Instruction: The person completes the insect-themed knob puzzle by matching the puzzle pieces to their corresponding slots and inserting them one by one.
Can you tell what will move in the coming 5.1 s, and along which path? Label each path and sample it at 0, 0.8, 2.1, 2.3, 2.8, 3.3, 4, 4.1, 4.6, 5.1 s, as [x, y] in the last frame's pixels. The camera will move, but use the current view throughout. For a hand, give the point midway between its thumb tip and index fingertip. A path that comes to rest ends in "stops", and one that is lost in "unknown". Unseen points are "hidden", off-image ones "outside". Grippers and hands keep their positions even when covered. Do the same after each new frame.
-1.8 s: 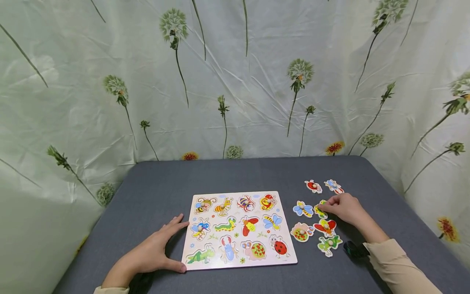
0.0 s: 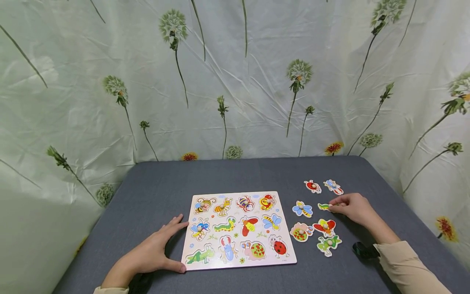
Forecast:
green caterpillar puzzle piece: [326, 207] [322, 203] [290, 198] [285, 199] [274, 201] [264, 205] [244, 210] [241, 212] [231, 218] [223, 225]
right hand: [329, 208] [324, 204] [291, 199] [286, 199] [276, 200] [264, 203] [245, 211] [243, 212] [232, 219] [224, 226]

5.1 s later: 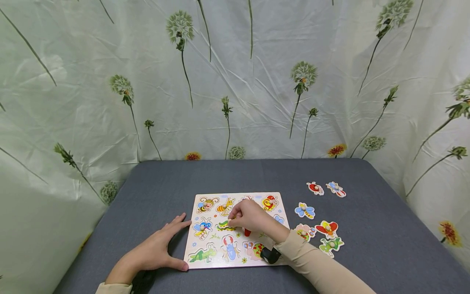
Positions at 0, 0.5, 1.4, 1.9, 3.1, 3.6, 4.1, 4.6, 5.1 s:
right hand: [227, 226] [223, 229] [225, 230] [225, 230] [269, 219] [305, 223] [324, 231] [325, 231] [328, 228]

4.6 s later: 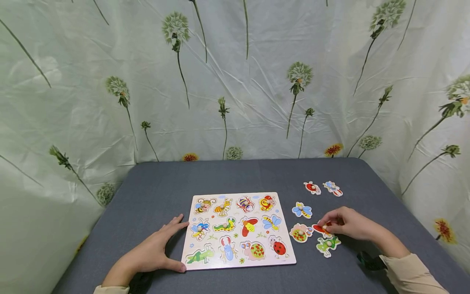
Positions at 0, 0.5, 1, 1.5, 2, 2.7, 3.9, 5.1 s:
red-winged yellow insect puzzle piece: [323, 229] [325, 225] [331, 222] [330, 222] [330, 222] [325, 217] [300, 211] [273, 214]
right hand: [322, 230] [325, 227] [330, 223] [331, 223] [330, 222] [324, 218] [298, 211] [272, 214]

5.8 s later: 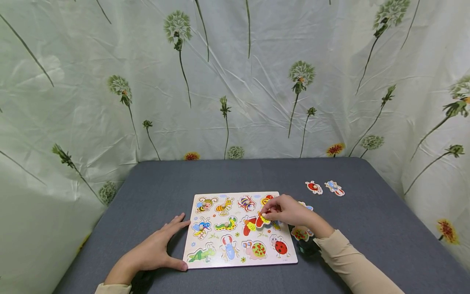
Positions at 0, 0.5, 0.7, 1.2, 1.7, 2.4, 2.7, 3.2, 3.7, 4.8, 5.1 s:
red-winged yellow insect puzzle piece: [263, 219] [253, 224] stops
right hand: [261, 218] [252, 223] [250, 225] [247, 226] [247, 226] [247, 226] [248, 226] [250, 224] [260, 216] [296, 209] [302, 207]

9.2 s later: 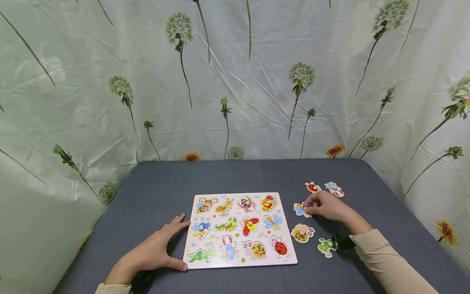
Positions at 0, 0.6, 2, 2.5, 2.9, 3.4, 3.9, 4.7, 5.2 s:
blue-winged dragonfly puzzle piece: [303, 210] [302, 210] [288, 210] [284, 212] [280, 216] [277, 218] [273, 221] stops
right hand: [304, 212] [304, 211] [290, 211] [285, 213] [282, 215] [278, 218] [275, 221] [273, 223] [273, 225]

